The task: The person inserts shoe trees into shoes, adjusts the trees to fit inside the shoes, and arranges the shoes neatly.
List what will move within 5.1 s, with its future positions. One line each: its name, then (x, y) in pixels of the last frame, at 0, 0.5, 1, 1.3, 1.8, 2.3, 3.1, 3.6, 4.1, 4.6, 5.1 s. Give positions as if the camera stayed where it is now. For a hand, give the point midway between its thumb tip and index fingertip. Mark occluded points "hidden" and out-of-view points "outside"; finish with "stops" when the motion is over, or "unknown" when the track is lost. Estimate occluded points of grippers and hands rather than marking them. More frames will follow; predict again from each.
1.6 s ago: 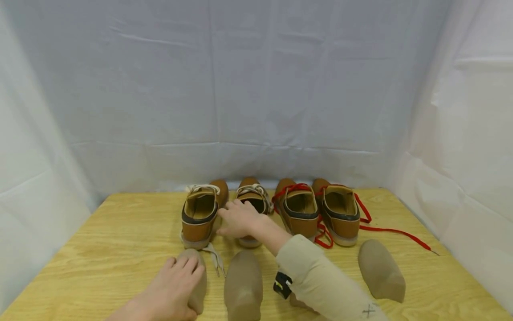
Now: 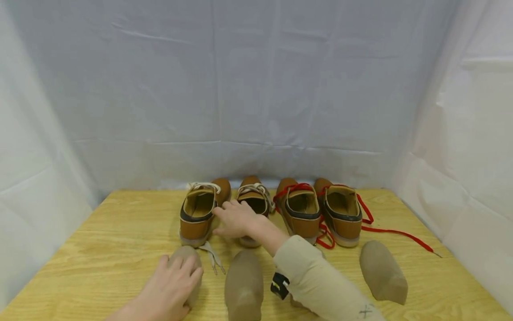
beige cardboard shoe tree: (188, 275) (188, 274) (189, 273) (191, 271) (183, 254) (184, 228) (187, 216) (192, 214) (196, 212) (198, 213) (200, 213)
left hand: (188, 287) (187, 284) (188, 281) (189, 281) (182, 263) (180, 239) (181, 222) (187, 221) (190, 218) stops

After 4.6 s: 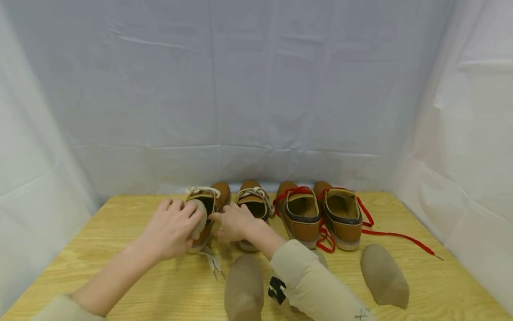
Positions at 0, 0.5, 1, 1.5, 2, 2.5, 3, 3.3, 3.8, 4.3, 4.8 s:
beige cardboard shoe tree: (197, 218) (199, 217) (200, 216) (201, 216) (202, 213) (203, 212) (203, 210) stops

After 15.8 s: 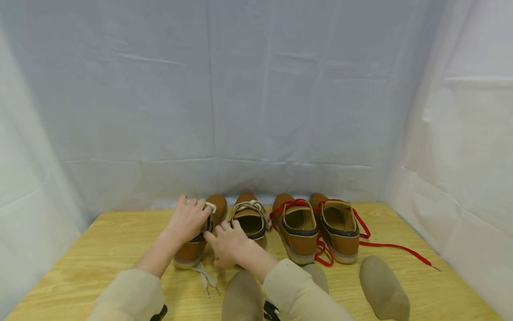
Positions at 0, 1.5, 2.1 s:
left hand: (201, 213) (198, 219) (209, 227)
right hand: (204, 246) (210, 245) (231, 249)

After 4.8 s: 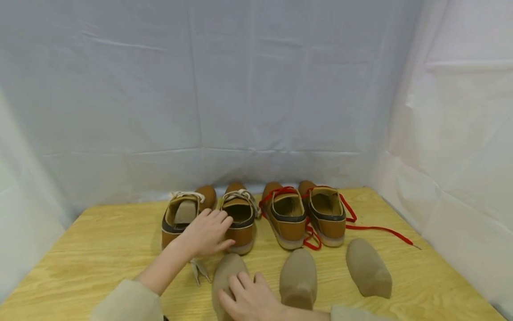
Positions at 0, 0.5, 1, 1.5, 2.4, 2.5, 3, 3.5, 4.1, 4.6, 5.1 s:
beige cardboard shoe tree: (231, 288) (230, 288) (231, 288) (232, 286) (253, 270) (256, 265) (266, 240) (267, 228) (257, 214) (247, 215) (242, 219)
right hand: (216, 294) (225, 298) (222, 287) (225, 284) (241, 273) (244, 268) (258, 242) (260, 229) (251, 216) (243, 216) (241, 216)

